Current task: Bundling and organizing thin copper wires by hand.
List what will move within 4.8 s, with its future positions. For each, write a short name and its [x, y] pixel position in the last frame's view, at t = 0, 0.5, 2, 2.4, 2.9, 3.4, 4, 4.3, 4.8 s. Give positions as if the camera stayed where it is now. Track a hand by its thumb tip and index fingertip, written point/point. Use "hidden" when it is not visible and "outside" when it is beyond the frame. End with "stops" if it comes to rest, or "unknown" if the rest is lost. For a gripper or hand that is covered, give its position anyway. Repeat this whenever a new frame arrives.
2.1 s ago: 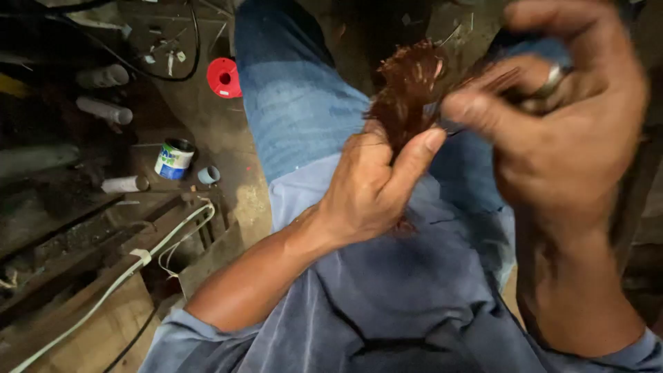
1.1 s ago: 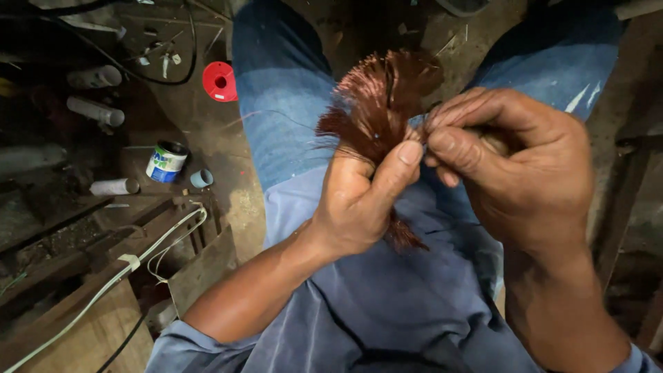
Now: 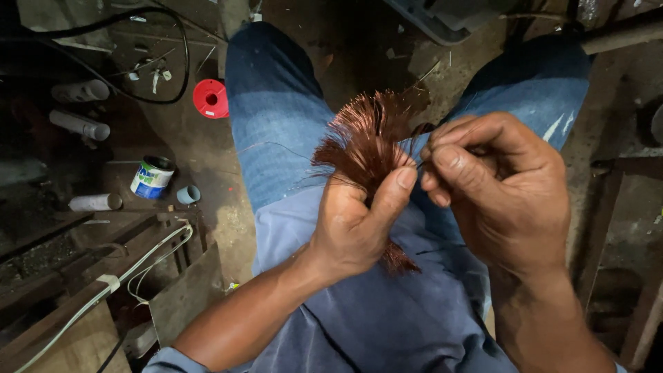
right hand: [449, 157]/[451, 147] [438, 168]/[449, 147] [440, 159]/[448, 149] [446, 165]/[456, 146] [447, 157]/[451, 148] [448, 156]/[456, 149] [455, 160]/[456, 155] stops

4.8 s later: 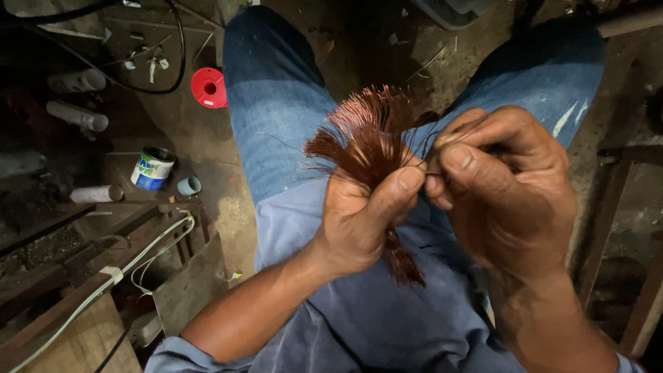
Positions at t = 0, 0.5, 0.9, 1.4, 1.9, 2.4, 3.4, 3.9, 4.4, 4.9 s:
bundle of thin copper wires: [373, 166] [373, 162] [376, 160] [378, 161] [378, 163] [382, 165] [375, 160] [368, 154] [370, 148] [378, 148]
left hand: [411, 176]/[426, 187] [411, 170]/[426, 185] [415, 174]/[429, 184] [421, 176]/[435, 179] [420, 177]/[431, 180] [418, 175]/[433, 174] [415, 172]/[427, 175] [400, 166]/[414, 153] [404, 159]/[402, 187] [413, 166]/[414, 174]
right hand: [460, 157]/[464, 155] [457, 152]/[455, 145] [456, 158]/[460, 140] [454, 155]/[460, 138] [448, 151]/[447, 136] [441, 149]/[449, 142] [449, 150]/[453, 142] [445, 155]/[459, 145] [473, 147]/[496, 128] [443, 160]/[454, 162]

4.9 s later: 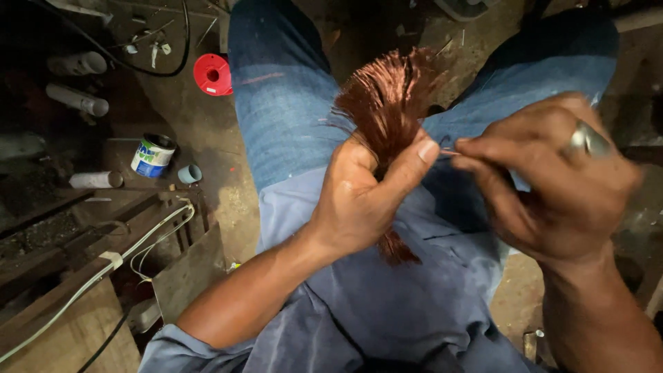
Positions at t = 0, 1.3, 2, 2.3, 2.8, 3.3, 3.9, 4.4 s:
left hand: [427, 151]/[427, 160] [452, 165]/[453, 157] [452, 156]/[449, 155] [448, 160]/[449, 158] [452, 162]/[442, 165] [452, 157]/[445, 163] [452, 158]/[448, 167] [444, 152]/[441, 159]
right hand: [457, 147]/[469, 150] [471, 156]/[462, 188] [477, 148]/[462, 173] [476, 157]/[473, 171] [470, 158]/[481, 160] [470, 159]/[478, 171] [487, 150]/[479, 175] [487, 156]/[492, 161]

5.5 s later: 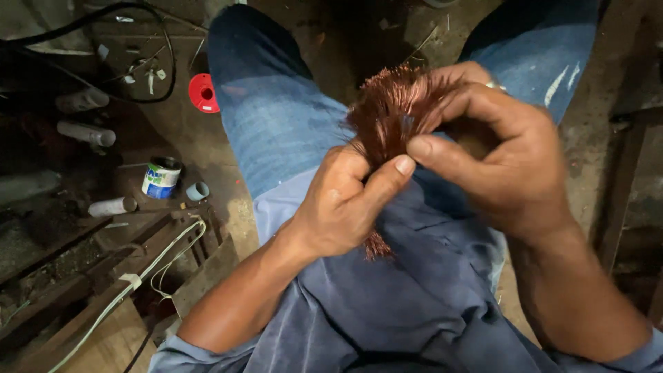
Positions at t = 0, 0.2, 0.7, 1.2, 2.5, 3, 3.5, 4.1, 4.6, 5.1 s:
bundle of thin copper wires: [386, 140] [375, 130] [381, 137] [380, 143] [371, 142] [364, 139] [360, 131] [357, 136] [352, 139] [348, 136]
left hand: [406, 166]/[404, 178] [400, 152]/[409, 134] [405, 156]/[409, 166] [400, 161]/[402, 157] [401, 162]/[406, 153] [394, 158]/[397, 151] [390, 149]/[398, 163] [390, 149]/[397, 170] [392, 154]/[403, 171] [385, 147]/[396, 162]
right hand: [417, 155]/[427, 139] [423, 142]/[431, 135] [422, 142]/[428, 139] [557, 78]/[560, 62] [455, 114]/[530, 26] [436, 128]/[490, 41] [434, 137]/[439, 109] [422, 139]/[429, 137] [428, 148]/[436, 134] [430, 148]/[438, 133]

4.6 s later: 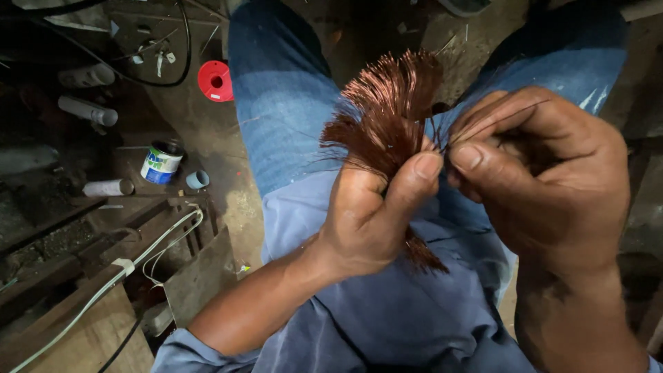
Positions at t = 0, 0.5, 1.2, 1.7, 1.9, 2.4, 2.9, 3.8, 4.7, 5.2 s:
left hand: [430, 163]/[438, 181] [424, 154]/[431, 171] [424, 154]/[432, 167] [426, 156]/[430, 174] [426, 156]/[430, 179] [424, 154]/[430, 174] [429, 160]/[434, 179] [429, 159]/[433, 182] [430, 160]/[441, 177] [429, 157]/[434, 181]
right hand: [463, 159]/[475, 145] [466, 159]/[477, 144] [474, 152]/[483, 136] [478, 140]/[483, 121] [473, 137]/[484, 125] [478, 146]/[481, 120] [460, 144]/[467, 136] [471, 141]/[472, 132] [471, 136]/[477, 136] [474, 135]/[483, 138]

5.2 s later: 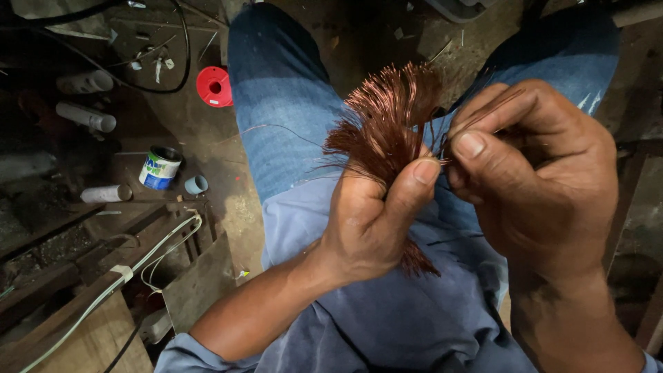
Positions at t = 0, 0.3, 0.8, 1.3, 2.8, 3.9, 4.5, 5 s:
left hand: [427, 164]/[431, 188] [429, 165]/[429, 193] [427, 163]/[430, 188] [425, 163]/[430, 181] [418, 163]/[435, 158] [439, 172]/[434, 172] [441, 168]/[433, 173] [444, 171]/[425, 188]
right hand: [470, 143]/[480, 146] [471, 145]/[482, 145] [471, 147]/[482, 141] [474, 145]/[489, 140] [466, 149]/[482, 138] [459, 165]/[472, 159] [447, 163]/[465, 163] [460, 170]/[466, 180]

